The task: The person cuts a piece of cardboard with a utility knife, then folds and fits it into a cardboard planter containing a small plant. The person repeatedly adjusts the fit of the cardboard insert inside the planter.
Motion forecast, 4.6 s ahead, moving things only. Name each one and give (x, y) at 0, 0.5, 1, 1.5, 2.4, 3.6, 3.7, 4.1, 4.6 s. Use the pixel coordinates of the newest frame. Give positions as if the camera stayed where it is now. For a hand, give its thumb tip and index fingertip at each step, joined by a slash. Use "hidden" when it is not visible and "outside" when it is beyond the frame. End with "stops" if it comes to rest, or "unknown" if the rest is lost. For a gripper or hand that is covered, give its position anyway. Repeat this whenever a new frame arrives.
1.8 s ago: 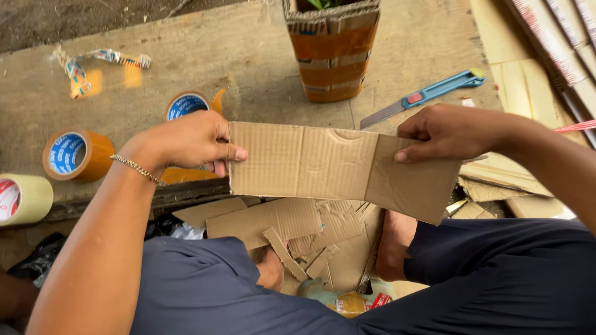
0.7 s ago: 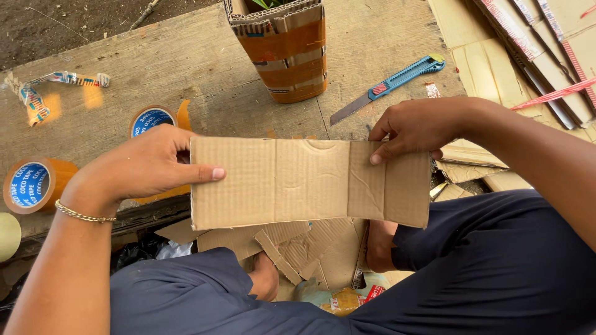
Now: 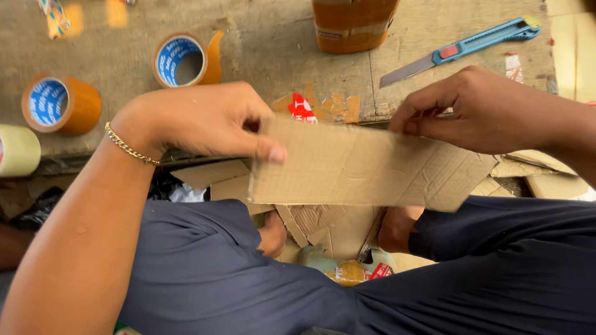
creased cardboard strip: (368, 166) (361, 193) (365, 197) stops
long corrugated cardboard strip: (251, 194) (251, 194) (254, 196) (282, 195) (414, 13) (347, 99) (323, 110) (281, 140) (229, 177)
taped cardboard planter with plant: (352, 23) (352, 23) (352, 23) (352, 23) (352, 23) (352, 23) (352, 23) (352, 23) outside
left hand: (276, 162)/(254, 155) (205, 161)/(198, 149) (184, 149)/(175, 131) (216, 197)/(212, 157) outside (303, 93)/(292, 50) (333, 93)/(319, 77) (323, 101)/(306, 95) (255, 161)/(254, 155)
right hand: (411, 132)/(396, 130) (380, 218)/(369, 201) (257, 207)/(255, 176) (319, 181)/(310, 165) outside (469, 61)/(452, 64) (452, 73)/(436, 75) (410, 26)/outside (372, 29)/outside

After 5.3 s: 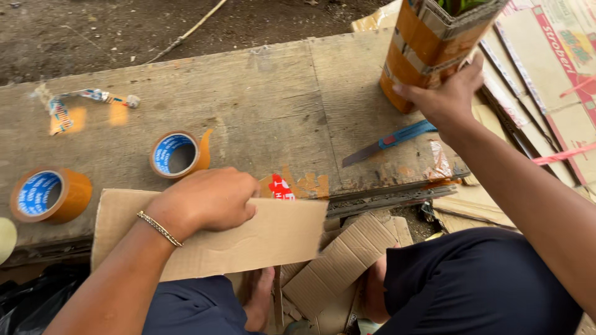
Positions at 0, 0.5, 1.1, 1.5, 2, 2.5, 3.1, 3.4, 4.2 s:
long corrugated cardboard strip: (210, 236) (217, 229) (202, 207) (250, 155) (284, 134) (270, 130) (268, 126) stops
blue utility knife: (399, 139) (391, 141) (394, 150) (418, 114) (357, 120) (325, 60) (309, 134) stops
left hand: (252, 211)/(249, 205) (249, 215)/(241, 202) (204, 190)/(198, 185) (262, 135)/(255, 126) (288, 124)/(285, 120) (282, 115)/(277, 104) (279, 117)/(275, 101) (274, 127)/(272, 87) (271, 127)/(270, 81)
right hand: (397, 89)/(472, 55) (401, 148)/(390, 128) (399, 158)/(403, 143) (409, 124)/(420, 118) (353, 135)/(348, 125) (323, 93)/(325, 69) (314, 157)/(316, 132) (318, 158)/(316, 128) (316, 161)/(312, 130)

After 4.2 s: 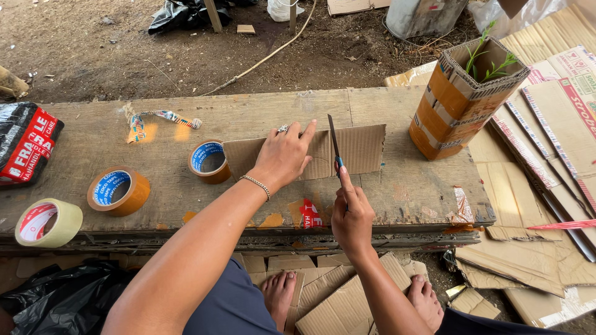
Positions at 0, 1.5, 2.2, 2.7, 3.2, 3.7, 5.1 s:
blue utility knife: (339, 168) (337, 168) (336, 169) (337, 167) (342, 164) (337, 148) (340, 162)
left hand: (308, 160)/(312, 121) (307, 160)/(311, 122) (305, 158)/(316, 124) (297, 157)/(322, 128) (305, 154)/(326, 131) stops
right hand: (345, 195)/(344, 167) (341, 193)/(342, 165) (340, 190)/(342, 163) (341, 200)/(343, 166) (349, 196)/(346, 163) (345, 181)/(341, 147) (343, 198)/(344, 165)

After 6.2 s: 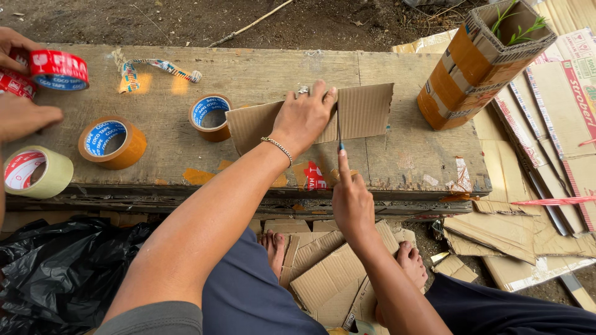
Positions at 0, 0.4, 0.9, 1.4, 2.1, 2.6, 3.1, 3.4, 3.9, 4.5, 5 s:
long corrugated cardboard strip: (310, 119) (313, 116) (328, 115) (329, 111) (330, 113) (320, 108) (320, 111) (320, 112) (324, 120) stops
blue utility knife: (341, 149) (345, 152) (357, 151) (350, 134) (345, 127) (346, 138) (348, 154) (350, 154) (345, 136) (346, 149) (343, 140)
left hand: (315, 108)/(332, 86) (302, 121)/(333, 84) (347, 106)/(344, 95) (349, 103)/(344, 105) (350, 111)/(342, 103) (346, 104)/(336, 90) (346, 105)/(333, 92) (349, 110)/(342, 97) (352, 117)/(342, 110) (346, 118)/(337, 101) (345, 124)/(337, 102)
right hand: (344, 184)/(346, 149) (346, 181)/(348, 146) (364, 187)/(358, 150) (358, 168)/(352, 135) (354, 160)/(349, 127) (353, 175)/(349, 139) (351, 188)/(352, 153) (354, 188)/(353, 153) (353, 169)/(348, 138) (352, 182)/(349, 150) (352, 173)/(346, 143)

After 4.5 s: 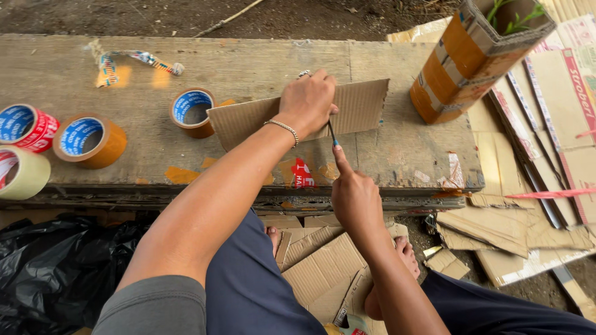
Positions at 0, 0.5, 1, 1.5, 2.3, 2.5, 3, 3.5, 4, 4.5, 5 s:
long corrugated cardboard strip: (300, 114) (301, 116) (301, 116) (298, 118) (280, 189) (292, 227) (276, 256) stops
blue utility knife: (335, 144) (332, 135) (332, 147) (368, 181) (405, 118) (427, 111) (409, 119) (392, 116) (405, 115) (419, 119) (363, 130)
small square cardboard piece: hidden hidden hidden hidden (354, 143) (370, 128) (359, 128) (348, 128) (327, 130) (334, 123) (333, 127)
left hand: (336, 111)/(326, 94) (335, 118)/(326, 95) (333, 117)/(325, 90) (335, 118)/(317, 96) (306, 152)/(291, 143) (287, 152)/(275, 151) (323, 176)/(314, 158) (307, 136)/(288, 157) (304, 146)/(292, 141) (314, 132)/(299, 137) (314, 138)/(294, 141)
right hand: (341, 179)/(339, 145) (342, 169)/(335, 138) (338, 181)/(335, 149) (378, 196)/(363, 172) (380, 141)/(384, 151) (394, 135)/(399, 146) (388, 142)/(392, 155) (369, 146)/(377, 159) (390, 136)/(385, 132) (408, 144)/(402, 139) (363, 154)/(367, 145)

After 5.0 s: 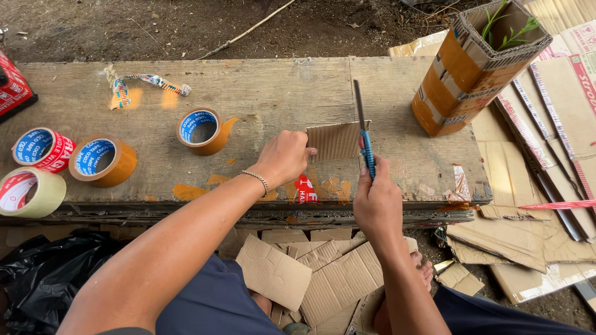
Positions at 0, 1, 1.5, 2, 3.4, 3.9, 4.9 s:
blue utility knife: (365, 144) (361, 146) (361, 145) (361, 146) (359, 150) (358, 161) (366, 148)
small square cardboard piece: (336, 141) (335, 141) (336, 142) (335, 141) (347, 141) (346, 140) (352, 148)
left hand: (317, 152)/(297, 156) (313, 150)/(297, 154) (314, 151)/(295, 156) (311, 156)/(300, 147) (340, 126)/(347, 126) (348, 123)/(346, 123) (352, 138)/(352, 136)
right hand: (366, 168)/(370, 159) (363, 170)/(369, 159) (362, 170)/(366, 159) (361, 170)/(366, 158) (358, 173)/(363, 166) (356, 185)/(362, 179) (377, 173)/(376, 151)

